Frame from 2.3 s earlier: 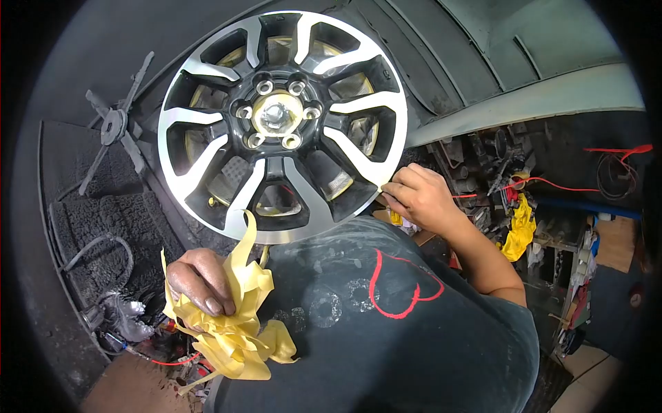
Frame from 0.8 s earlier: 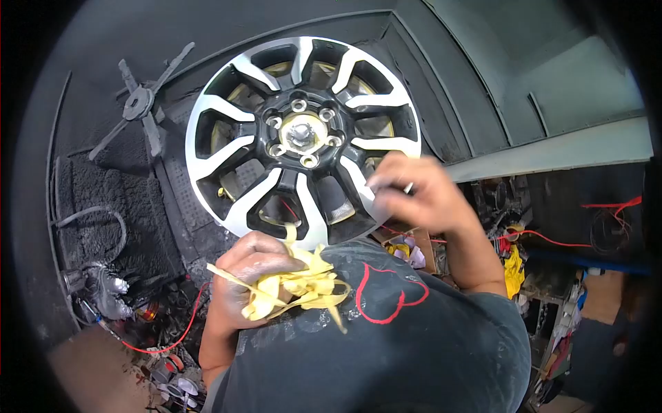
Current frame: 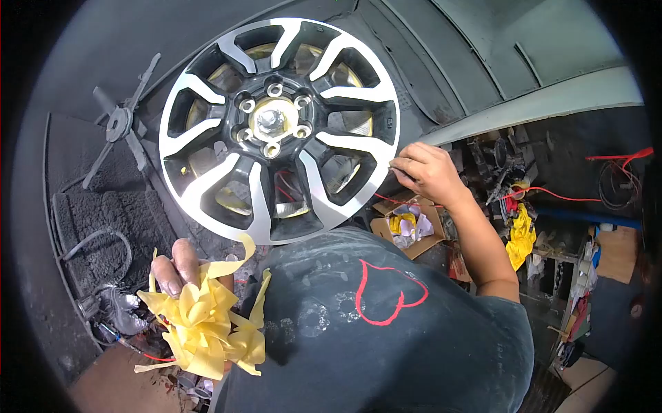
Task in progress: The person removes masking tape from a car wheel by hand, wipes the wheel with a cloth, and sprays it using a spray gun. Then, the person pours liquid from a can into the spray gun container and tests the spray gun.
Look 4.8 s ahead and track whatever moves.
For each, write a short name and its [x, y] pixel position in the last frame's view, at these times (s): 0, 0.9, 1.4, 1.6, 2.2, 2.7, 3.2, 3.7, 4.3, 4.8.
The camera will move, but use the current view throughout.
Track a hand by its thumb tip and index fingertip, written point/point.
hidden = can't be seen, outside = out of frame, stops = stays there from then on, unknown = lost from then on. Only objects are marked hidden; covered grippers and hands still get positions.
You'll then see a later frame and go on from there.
black and silver alloy wheel: [279, 129] [264, 127] [264, 127] [264, 127] [270, 127] [278, 130] stops
wad of yellow masking tape: [207, 322] [198, 304] [254, 285] [244, 289] [235, 293] [225, 303] [213, 304] [210, 288] [206, 288] [202, 288]
left hand: [171, 319]/[170, 288] [162, 287]/[167, 274] [258, 292]/[227, 226] [249, 290]/[235, 270] [232, 302]/[222, 272] [195, 317]/[197, 283] [184, 315]/[186, 283] [187, 299]/[188, 268] [182, 297]/[184, 269] [179, 299]/[182, 268]
right hand: [400, 172]/[397, 164] [383, 130]/[388, 120] [261, 256]/[254, 241] [302, 217]/[292, 199] [355, 195]/[359, 193] [410, 170]/[410, 158] [383, 202]/[381, 192] [381, 204]/[382, 196] [380, 200]/[383, 196] [376, 201]/[380, 196]

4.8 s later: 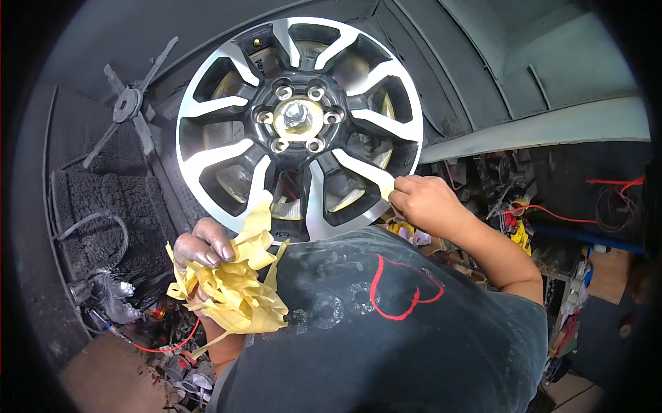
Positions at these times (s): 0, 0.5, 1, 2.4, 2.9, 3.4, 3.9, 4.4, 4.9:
wad of yellow masking tape: [234, 284] [231, 284] [229, 288] [454, 309] [483, 284] [491, 272] [484, 268] [485, 275] [485, 275]
large yellow cloth: [521, 240] [521, 240] [521, 240] [521, 240] [521, 240] [521, 240] [521, 240] [516, 265] [528, 278]
left hand: [208, 294]/[211, 261] [206, 295]/[208, 262] [200, 298]/[204, 263] [386, 323]/[402, 312] [460, 306]/[466, 298] [470, 304]/[473, 297] [463, 304]/[466, 299] [451, 308]/[453, 304] [460, 307]/[461, 303]
right hand: [399, 206]/[403, 202] [410, 168]/[416, 161] [403, 192]/[405, 181] [470, 265]/[470, 263] [447, 275]/[453, 261] [462, 263]/[471, 259] [463, 262]/[464, 257] [510, 277]/[510, 283] [538, 292]/[536, 290]

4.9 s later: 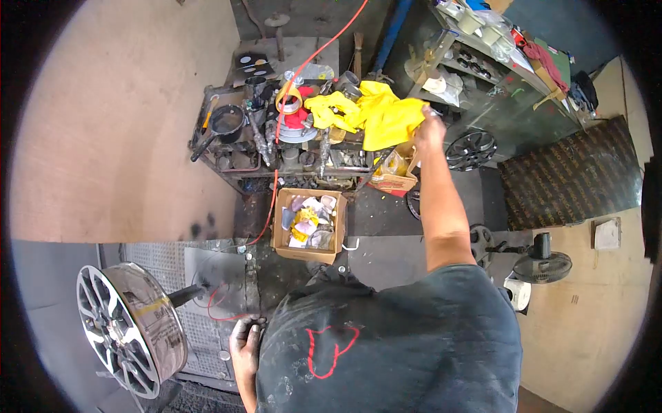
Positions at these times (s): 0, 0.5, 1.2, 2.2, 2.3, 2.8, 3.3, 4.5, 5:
large yellow cloth: [391, 118] [398, 161] [287, 296] [264, 269] [262, 278] [250, 297] [221, 343] [175, 369] [169, 365]
left hand: [257, 327]/[259, 318] [258, 314]/[260, 303] [289, 313]/[283, 302] [249, 308]/[251, 302] [248, 311]/[249, 308] [194, 339]/[190, 331] [233, 353]/[229, 347] [189, 401]/[181, 388] [169, 396]/[164, 385]
right hand: [424, 107]/[421, 106] [416, 149]/[411, 149] [298, 305]/[290, 303] [287, 305]/[269, 303] [292, 318]/[251, 297] [264, 294]/[248, 285] [260, 347]/[229, 331] [168, 399]/[155, 386] [161, 391]/[150, 378]

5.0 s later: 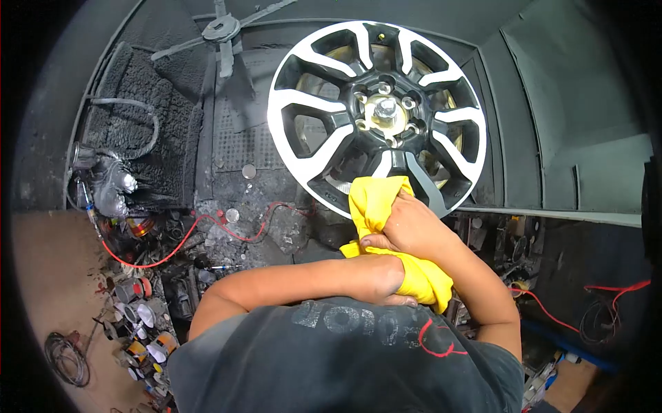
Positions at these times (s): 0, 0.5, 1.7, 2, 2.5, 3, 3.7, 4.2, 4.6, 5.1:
large yellow cloth: [391, 248] [415, 226] [380, 225] [372, 221] [365, 228] [366, 200] [366, 242] [367, 201] [368, 246] [359, 205]
left hand: [411, 307]/[423, 297] [433, 282]/[440, 267] [406, 267]/[415, 252] [406, 260]/[415, 247] [399, 263]/[406, 244] [373, 230]/[377, 209] [391, 276]/[400, 261] [380, 240]/[389, 228] [392, 282]/[403, 267] [373, 239]/[378, 219]
right hand: [365, 245]/[369, 209] [384, 201]/[396, 184] [327, 200]/[335, 173] [322, 209]/[319, 174] [310, 223]/[309, 181] [308, 165]/[336, 158] [331, 242]/[318, 198] [318, 158]/[349, 151] [337, 241]/[324, 199] [303, 178]/[325, 156]

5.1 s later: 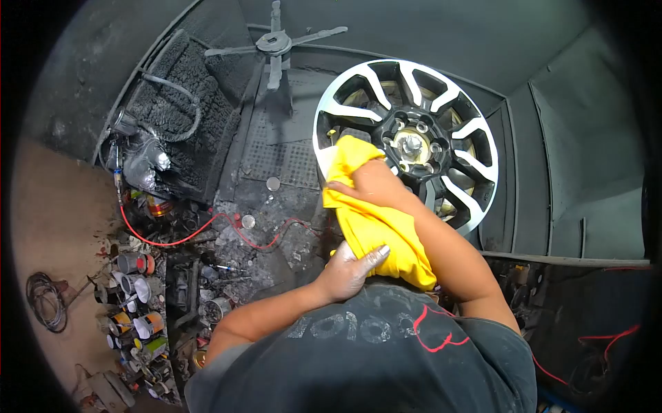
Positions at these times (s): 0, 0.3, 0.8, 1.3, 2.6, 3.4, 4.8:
large yellow cloth: [374, 219] [371, 226] [369, 245] [373, 248] [353, 241] [355, 228] [367, 218]
left hand: [383, 247]/[389, 233] [383, 258]/[389, 240] [395, 277]/[403, 262] [401, 275]/[410, 264] [372, 267]/[379, 247] [375, 259]/[386, 243] [381, 258]/[389, 245]
right hand: [330, 189]/[352, 175] [330, 201]/[345, 179] [327, 233]/[334, 198] [330, 234]/[336, 201] [302, 220]/[319, 181] [304, 212]/[330, 186] [332, 185]/[357, 178]

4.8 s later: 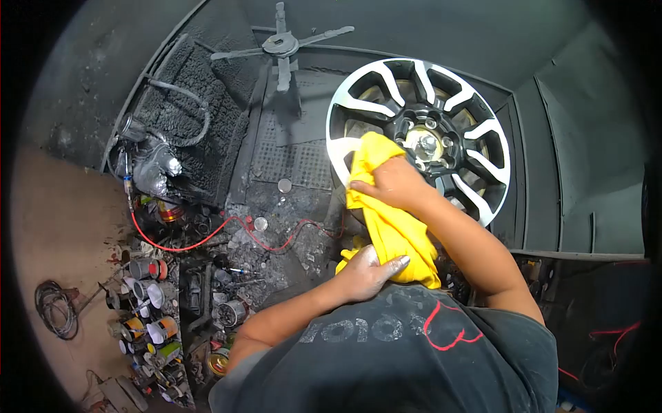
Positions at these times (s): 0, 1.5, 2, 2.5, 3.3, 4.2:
large yellow cloth: [389, 219] [375, 225] [376, 198] [366, 196] [391, 205] [381, 207]
left hand: [404, 259]/[411, 245] [403, 256]/[407, 240] [381, 212]/[392, 199] [380, 213]/[392, 201] [395, 230]/[403, 217] [379, 228]/[391, 215]
right hand: [353, 187]/[375, 178] [328, 214]/[351, 188] [321, 167]/[346, 153] [304, 166]/[337, 150] [347, 169]/[367, 153] [337, 171]/[359, 156]

